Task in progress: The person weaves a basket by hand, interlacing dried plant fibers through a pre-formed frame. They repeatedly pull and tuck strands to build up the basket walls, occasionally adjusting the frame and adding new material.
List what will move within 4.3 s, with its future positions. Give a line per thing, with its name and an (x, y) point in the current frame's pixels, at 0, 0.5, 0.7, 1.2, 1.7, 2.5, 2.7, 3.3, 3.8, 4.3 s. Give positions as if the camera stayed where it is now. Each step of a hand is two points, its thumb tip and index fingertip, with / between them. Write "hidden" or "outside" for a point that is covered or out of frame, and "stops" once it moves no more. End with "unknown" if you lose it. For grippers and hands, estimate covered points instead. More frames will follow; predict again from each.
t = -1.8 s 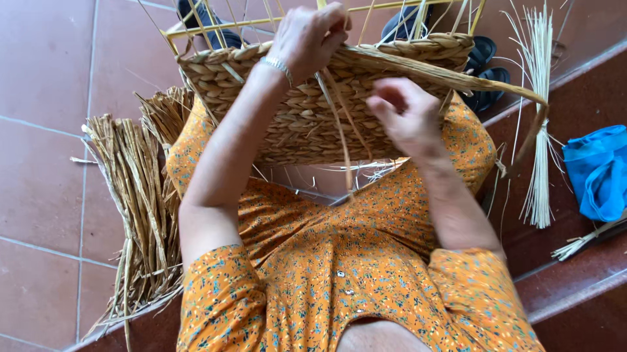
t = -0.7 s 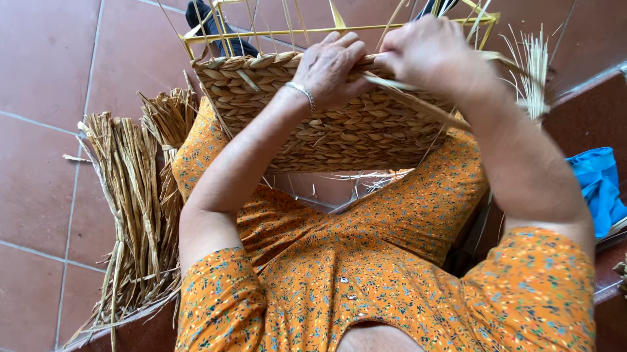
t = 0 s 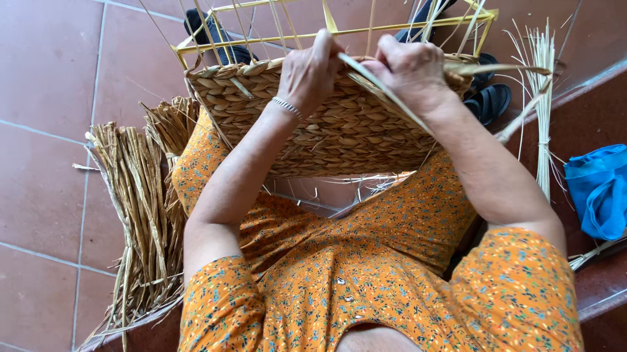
long dried fiber strand: (475, 68) (480, 74) (410, 72) (434, 47) (483, 67) (469, 81) (498, 85) (417, 50) (449, 48) (498, 69)
left hand: (339, 49)/(333, 48) (346, 34)/(343, 33) (358, 50)/(361, 44) (360, 52)/(362, 45) (360, 63)/(356, 62) (385, 52)/(382, 52) (366, 68)/(386, 49) (377, 55)/(387, 39) (367, 44)/(378, 45) (373, 76)/(375, 75)
right hand: (361, 64)/(383, 60) (390, 99)/(401, 86) (414, 84)/(425, 71) (442, 39)/(454, 39) (378, 60)/(403, 43) (395, 91)/(401, 85) (417, 68)/(419, 65) (414, 48)/(431, 44) (467, 30)/(479, 31) (398, 72)/(414, 61)

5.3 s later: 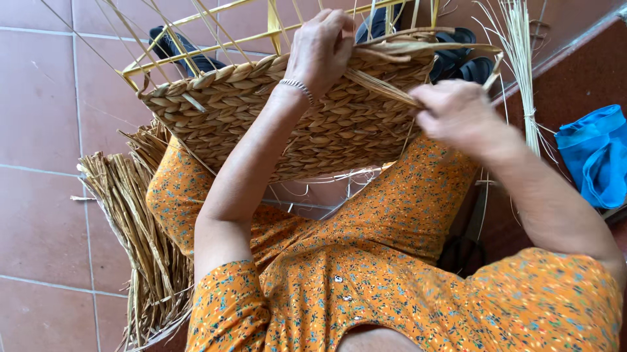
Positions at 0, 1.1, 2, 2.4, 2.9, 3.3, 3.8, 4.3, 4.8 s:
long dried fiber strand: (451, 46) (438, 29) (500, 65) (486, 61) (499, 39) (505, 38) (406, 45) (409, 52) (462, 62)
left hand: (345, 33)/(347, 30) (353, 37)/(353, 30) (353, 23)/outside (371, 22)/(375, 16) (367, 53)/(378, 26) (388, 48)/(367, 40) (358, 47)/(360, 31) (366, 22)/(355, 21) (366, 31)/outside
right hand: (412, 113)/(408, 88) (442, 38)/(456, 11) (396, 40)/(413, 17) (397, 51)/(391, 40) (388, 30)/(388, 20) (399, 17)/(404, 18) (393, 29)/(403, 14) (410, 49)/(424, 41) (501, 61)/(524, 43)

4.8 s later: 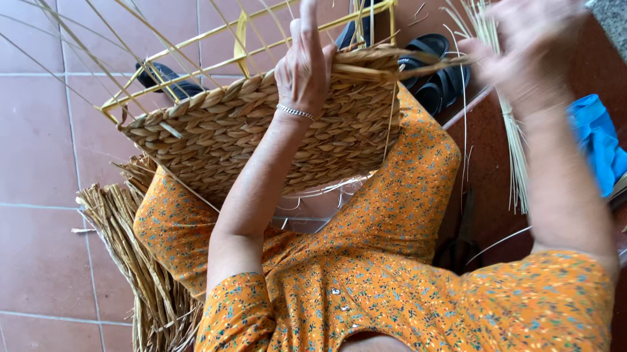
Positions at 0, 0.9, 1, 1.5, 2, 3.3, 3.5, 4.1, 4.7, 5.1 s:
woven basket on yellow frame: (267, 123) (269, 119) (271, 120) (269, 119) (270, 118) (270, 120) (271, 117) (271, 117) (273, 112) (273, 120)
long dried fiber strand: (426, 66) (411, 109) (413, 110) (408, 108) (409, 109) hidden hidden hidden hidden hidden
left hand: (330, 46)/(303, 12) (365, 72)/(345, 51) (366, 57)/(346, 51) (352, 65)/(356, 32) (341, 66)/(344, 57) (352, 41)/(349, 22) (365, 28)/(376, 17) (379, 49)/(376, 43) (365, 42)/(362, 28) (345, 25)/outside
right hand: (466, 61)/(485, 42) (385, 25)/(396, 16) (385, 26)/(402, 8) (396, 30)/(420, 25) (404, 67)/(404, 60) (377, 84)/(391, 44) (381, 56)/(386, 43) (399, 37)/(402, 31) (382, 33)/(402, 28) (396, 28)/(405, 22)

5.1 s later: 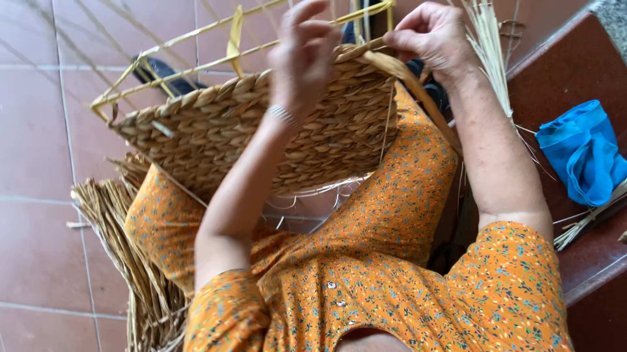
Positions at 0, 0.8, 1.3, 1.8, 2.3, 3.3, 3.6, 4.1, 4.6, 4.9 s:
woven basket on yellow frame: (263, 125) (284, 110) (298, 76) (296, 56) (293, 81) (265, 136) (271, 127) (269, 129) (267, 126) (271, 123)
brown dried fiber strand: hidden hidden hidden hidden (87, 198) (414, 56) (383, 62) (479, 44) (425, 61) (414, 57)
left hand: (335, 33)/(317, 4) (150, 207)/(135, 207) (179, 187)/(184, 195) (141, 191)/(122, 184) (105, 199)/(95, 197) (364, 57)/(361, 41) (361, 82)/(360, 77) (363, 50)/(356, 41) (371, 72)/(383, 42) (372, 50)/(371, 27)
right hand: (388, 36)/(398, 30) (398, 13)/(402, 5) outside outside outside (438, 47)/(439, 44) (384, 64)/(398, 63) (387, 59)/(401, 44) (427, 69)/(441, 58) (419, 21)/(426, 18)

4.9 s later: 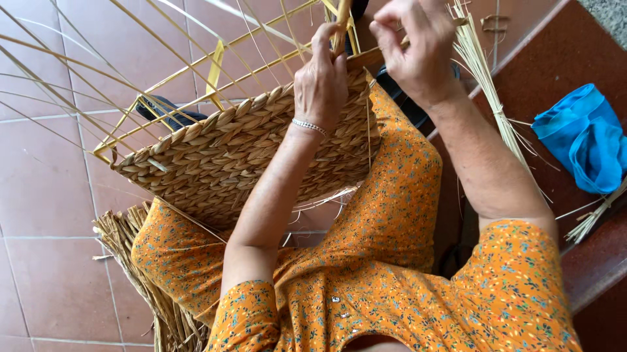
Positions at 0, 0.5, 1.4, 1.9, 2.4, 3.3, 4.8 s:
woven basket on yellow frame: (250, 140) (252, 138) (248, 145) (254, 148) (255, 164) (264, 182) (276, 193)
tied bundle of thin pale strips: (495, 103) (495, 103) (495, 103) (495, 103) (495, 103) (495, 103) (587, 169)
brown dried fiber strand: (372, 56) (381, 72) (380, 48) (376, 52) (406, 96) stops
left hand: (341, 55)/(336, 33) (346, 73)/(345, 58) (321, 151)/(328, 140) (311, 159)/(318, 151) (303, 165)/(310, 159) (304, 172)/(313, 166) (512, 126)/(510, 116)
right hand: (376, 20)/(382, 16) (355, 35)/(359, 24) (413, 7)/(402, 12) (395, 50)/(396, 45) (487, 92)/(491, 99) (553, 146)/(554, 150) (554, 203)/(565, 199)

